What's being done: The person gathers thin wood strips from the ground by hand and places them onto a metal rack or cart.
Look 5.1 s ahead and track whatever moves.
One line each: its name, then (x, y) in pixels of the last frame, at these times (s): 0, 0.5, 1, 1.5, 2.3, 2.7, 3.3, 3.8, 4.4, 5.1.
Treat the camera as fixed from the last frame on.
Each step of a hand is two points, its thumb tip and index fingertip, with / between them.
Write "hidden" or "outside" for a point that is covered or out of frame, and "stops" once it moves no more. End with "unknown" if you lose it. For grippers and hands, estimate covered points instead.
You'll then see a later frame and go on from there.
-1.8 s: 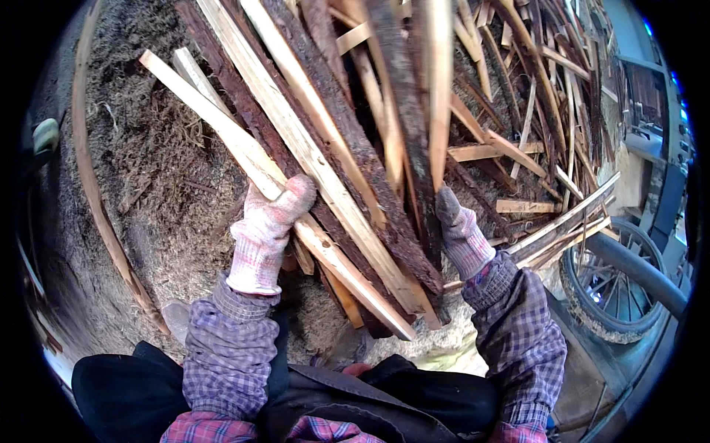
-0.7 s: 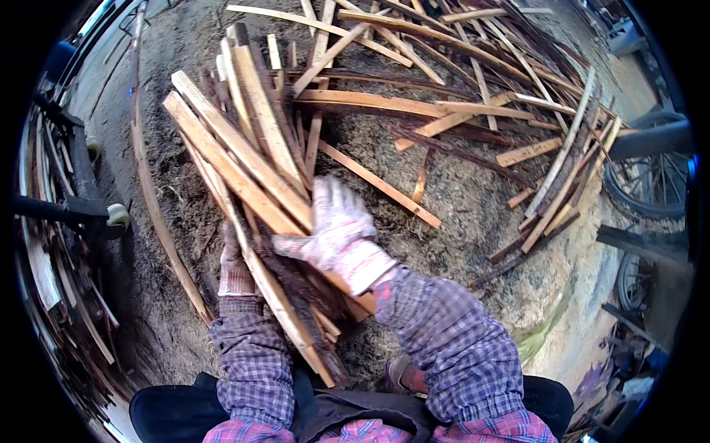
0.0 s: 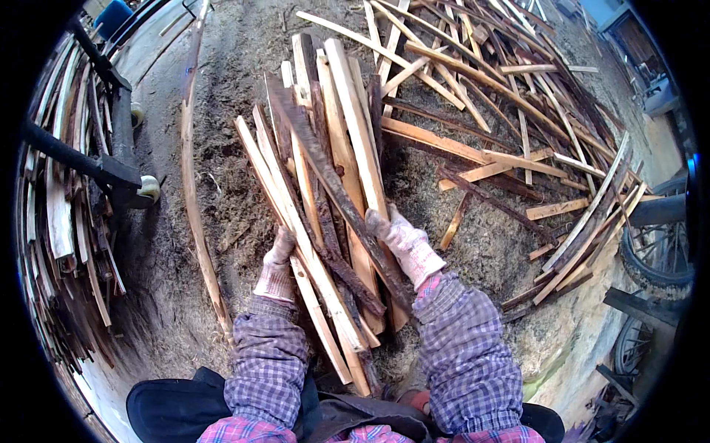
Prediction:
bundle of wood strips: (327, 210) (353, 216) (337, 220) (335, 215) (338, 272) (285, 405) hidden hidden hidden hidden
left hand: (281, 229)/(305, 232) (325, 244)/(333, 234) (297, 249)/(328, 249) (300, 253)/(324, 246) (285, 273)/(305, 272) outside/(264, 420) unknown
right hand: (361, 217)/(385, 205) (423, 229)/(406, 232) (395, 240)/(377, 236) (399, 245)/(378, 244) (397, 277)/(388, 278) outside/(378, 433) unknown

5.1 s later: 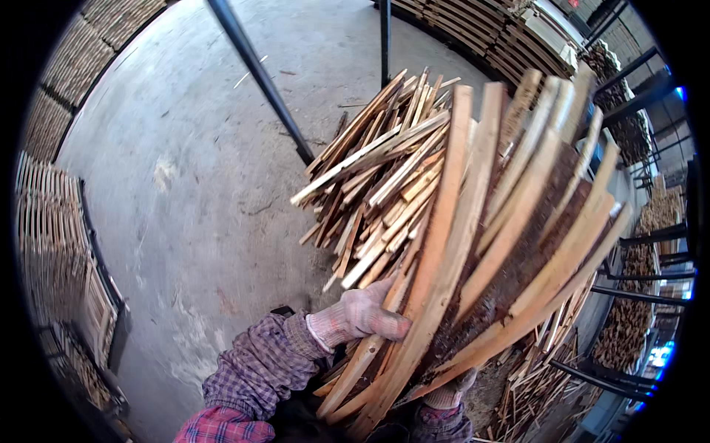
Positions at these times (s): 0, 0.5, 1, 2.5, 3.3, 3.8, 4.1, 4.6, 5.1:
bundle of wood strips: (488, 249) (385, 135) (385, 141) (386, 133) (392, 128) stops
short pale wood strip: hidden hidden hidden hidden (335, 160) (335, 160) (333, 149) (288, 103) (239, 106)
left hand: (410, 326)/(398, 276) (364, 115)/(361, 123) (352, 131)/(355, 130) (359, 112)/(342, 112) (242, 177)/(241, 159) (135, 219)/(134, 222) (152, 208)/(149, 210) (245, 103)/(245, 112) (253, 100)/(253, 107)
right hand: (459, 366)/(448, 351) (381, 145)/(410, 156) (373, 147)/(408, 161) (357, 170)/(394, 168) (272, 206)/(305, 197) (252, 167)/(275, 156) (317, 157)/(332, 146) (287, 111)/(294, 107) (330, 129)/(349, 143)

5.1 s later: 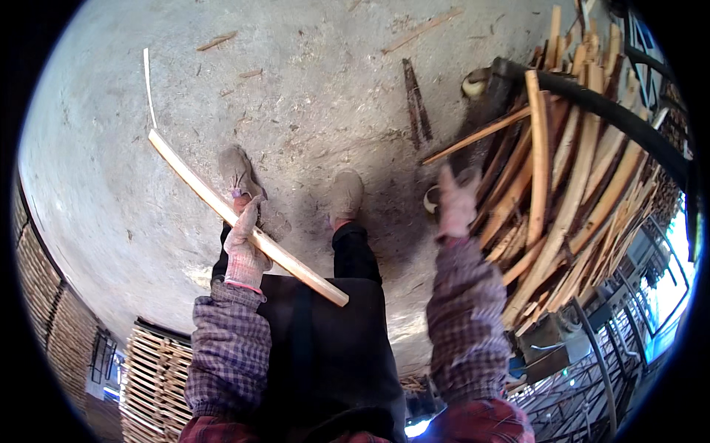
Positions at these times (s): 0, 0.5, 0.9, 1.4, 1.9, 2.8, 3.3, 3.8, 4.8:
short pale wood strip: (244, 229) (239, 205) (247, 184) (230, 196) (170, 119) (406, 353) hidden hidden hidden
thin orange wood strip: (477, 135) (410, 199) (432, 89) (426, 111) (215, 143) (427, 365) hidden hidden hidden
dark bark strips: (416, 102) (416, 102) (411, 107) (412, 149) (222, 274) (372, 386) hidden hidden hidden
left hand: (253, 201)/(258, 196) (234, 169)/(249, 169) (237, 152)/(256, 152) (230, 162)/(244, 161) (213, 300)/(267, 246) outside outside outside (532, 337)/(531, 328)
right hand: (445, 166)/(476, 168) (387, 249)/(397, 250) (414, 143)/(443, 134) (406, 178)/(423, 175) (274, 351)/(320, 304) (340, 387)/(357, 376) (525, 357)/(541, 345) (381, 380)/(378, 373) (432, 376)/(424, 374)

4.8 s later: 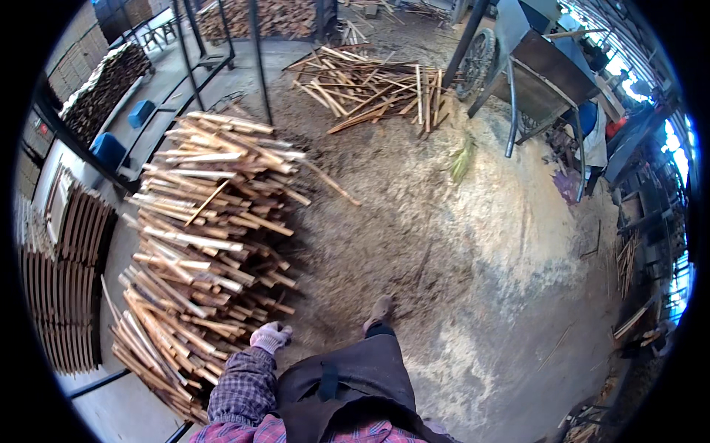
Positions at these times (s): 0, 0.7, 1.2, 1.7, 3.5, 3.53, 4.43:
handful of long wood strips: (427, 97) (427, 97) (427, 97) (427, 97) (424, 106) (426, 106) (432, 118)
left hand: (292, 331)/(282, 333) (345, 226)/(334, 236) (357, 182)/(356, 188) (390, 149)/(388, 153) (361, 130)/(354, 113) (360, 130)/(353, 113) (366, 130)/(359, 130)
right hand: (418, 419)/(425, 419) (444, 236)/(446, 250) (451, 152)/(450, 162) (453, 133)/(458, 142) (427, 134)/(440, 128) (427, 135)/(440, 129) (440, 148)/(438, 147)

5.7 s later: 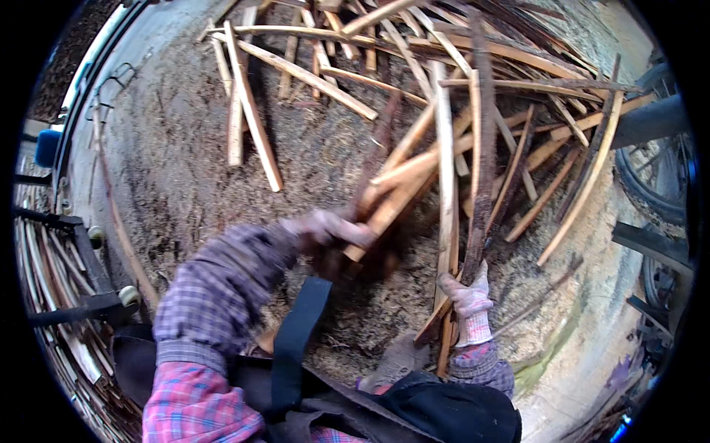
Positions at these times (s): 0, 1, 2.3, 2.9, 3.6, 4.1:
bundle of pale and bark-edged strips: (383, 194) (444, 241) (393, 209) (385, 203) (221, 240) (199, 182)
left hand: (366, 232)/(373, 224) (434, 241)/(439, 232) (365, 207)/(373, 200) (330, 173)/(335, 190) (111, 350)/(85, 268) unknown
right hand: (440, 275)/(475, 253) (470, 261)/(454, 251) (382, 258)/(382, 232) (366, 253)/(357, 211) (122, 391)/(107, 350) unknown

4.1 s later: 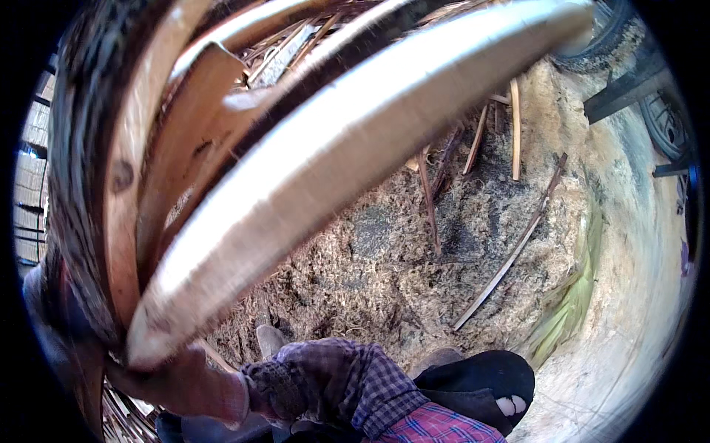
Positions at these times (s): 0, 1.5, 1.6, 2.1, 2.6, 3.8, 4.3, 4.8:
bundle of pale and bark-edged strips: (189, 188) (265, 170) (282, 187) (271, 216) (286, 212) (291, 235) (307, 248) (301, 250)
long cream wood strip: hidden (388, 54) (388, 54) (388, 54) (321, 104) (266, 198) hidden hidden
few light wood strips: hidden hidden hidden (390, 60) (390, 60) (390, 60) (438, 78) (387, 190)
left hand: (102, 311)/(90, 267) (261, 191)/(280, 187) (268, 207)/(291, 200) (266, 225)/(282, 225) (275, 225)/(290, 226) (264, 236)/(284, 228) (277, 242)/(293, 239) (265, 239)/(279, 233)
right hand: (114, 364)/(103, 331) (270, 180)/(311, 168) (282, 199)/(324, 174) (270, 262)/(294, 212) (363, 98)/(367, 84) (303, 252)/(324, 248) (429, 76)/(445, 86) (466, 240)/(470, 231)

